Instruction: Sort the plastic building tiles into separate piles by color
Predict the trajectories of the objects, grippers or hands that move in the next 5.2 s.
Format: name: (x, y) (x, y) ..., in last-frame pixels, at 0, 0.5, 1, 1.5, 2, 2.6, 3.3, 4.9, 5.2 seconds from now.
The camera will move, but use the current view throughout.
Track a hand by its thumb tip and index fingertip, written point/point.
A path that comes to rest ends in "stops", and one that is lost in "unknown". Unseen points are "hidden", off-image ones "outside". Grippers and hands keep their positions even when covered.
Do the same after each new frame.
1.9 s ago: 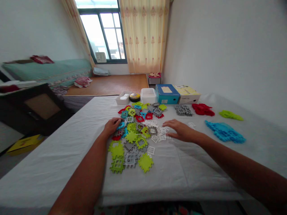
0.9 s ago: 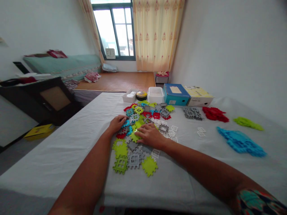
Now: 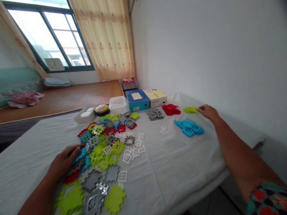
lime green tile: (118, 147) (118, 147) (119, 150) (141, 125) (198, 113) (195, 112) hidden hidden hidden
left hand: (81, 148)/(84, 147) (81, 149)/(85, 147) (81, 150)/(87, 147) (81, 149)/(87, 147) (82, 148)/(85, 146) (81, 148)/(85, 146) (81, 150)/(87, 147) (76, 146)/(85, 145) (74, 145)/(82, 139)
right hand: (194, 109)/(197, 109) (196, 113)/(196, 111) (120, 158)/(112, 150) (137, 124)/(135, 121) (196, 114)/(199, 111) (192, 114)/(196, 111) (107, 153)/(102, 147) (98, 185)/(88, 192) (104, 127)/(102, 125)

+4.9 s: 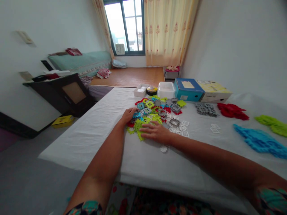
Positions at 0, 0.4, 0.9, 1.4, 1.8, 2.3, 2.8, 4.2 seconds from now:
lime green gear piece: hidden (155, 98) (247, 106) (280, 129) stops
gray gear ring: (174, 122) (174, 122) (174, 122) (174, 122) (174, 122) (177, 120) (170, 113) hidden
left hand: (137, 108)/(139, 110) (135, 107)/(138, 105) (137, 107)/(139, 105) (153, 110)/(152, 107) (166, 141)/(175, 137) (146, 106)/(149, 105) (135, 109)/(137, 108) (134, 109)/(136, 108)
right hand: (148, 138)/(142, 139) (158, 100)/(156, 99) (255, 108)/(257, 106) outside (268, 115)/(261, 110) (177, 125)/(175, 117) (168, 120)/(167, 114) (195, 111)/(194, 111)

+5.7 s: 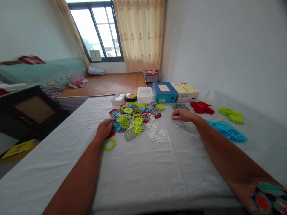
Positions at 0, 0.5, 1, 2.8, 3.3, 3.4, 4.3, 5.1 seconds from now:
white lattice square: hidden hidden (154, 122) (158, 125) (181, 124) stops
white lattice square: hidden hidden hidden hidden (158, 123) (158, 123) (166, 119) hidden
right hand: (171, 119)/(173, 121) (155, 128)/(153, 126) (155, 123)/(154, 123) (159, 127)/(160, 125) (179, 112)/(178, 113) (175, 113)/(174, 113) (165, 117)/(163, 118) (152, 141)/(148, 137)

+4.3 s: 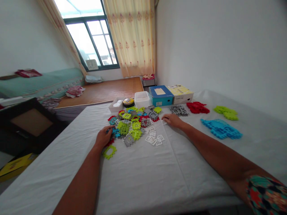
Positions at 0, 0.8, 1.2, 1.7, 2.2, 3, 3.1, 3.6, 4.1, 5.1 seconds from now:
white lattice square: hidden hidden hidden hidden (159, 142) (157, 136) (157, 134) (158, 131) (175, 122) hidden
right hand: (163, 120)/(161, 121) (152, 145)/(148, 140) (154, 137)/(149, 138) (155, 142)/(150, 143) (163, 133)/(157, 131) (157, 138)/(153, 135) (156, 136)/(153, 133) (158, 132)/(157, 132) (173, 120)/(172, 120) (170, 124)/(167, 121)

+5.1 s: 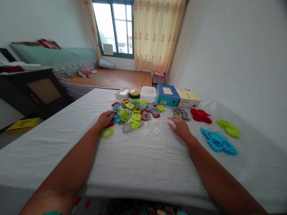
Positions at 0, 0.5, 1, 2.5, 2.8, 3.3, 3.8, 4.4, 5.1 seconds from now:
white lattice square: (157, 131) (159, 125) hidden hidden hidden hidden hidden hidden hidden
white lattice square: (145, 132) (145, 132) (145, 132) (145, 132) (145, 132) (145, 132) (159, 127) (173, 123) hidden
white lattice square: hidden hidden hidden (156, 126) (173, 123) hidden hidden hidden hidden
right hand: (168, 124)/(167, 120) (161, 128)/(157, 125) (161, 125)/(158, 118) (158, 130)/(155, 128) (172, 121)/(170, 119) (149, 139)/(144, 133) (156, 131)/(155, 131) (178, 125)/(171, 124) (150, 119)/(145, 112)

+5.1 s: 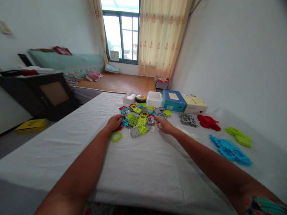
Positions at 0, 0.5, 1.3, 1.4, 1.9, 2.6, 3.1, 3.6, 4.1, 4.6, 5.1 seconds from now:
white lattice square: hidden hidden (161, 133) (161, 132) (174, 125) (190, 130) hidden hidden hidden hidden hidden
white lattice square: hidden hidden hidden hidden (159, 131) (159, 131) (159, 131) (163, 130) (182, 127) hidden hidden
white lattice square: hidden hidden (157, 137) (157, 137) (157, 137) (157, 137) (157, 137) (157, 137) (157, 137) (156, 138) (174, 126)
right hand: (158, 124)/(152, 116) (156, 134)/(153, 129) (161, 136)/(159, 130) (161, 136)/(159, 131) (173, 127)/(174, 128) (190, 128)/(189, 129) (162, 134)/(159, 131) (163, 131)/(163, 132) (183, 126)/(181, 126) (156, 141)/(154, 137) (174, 125)/(172, 125)

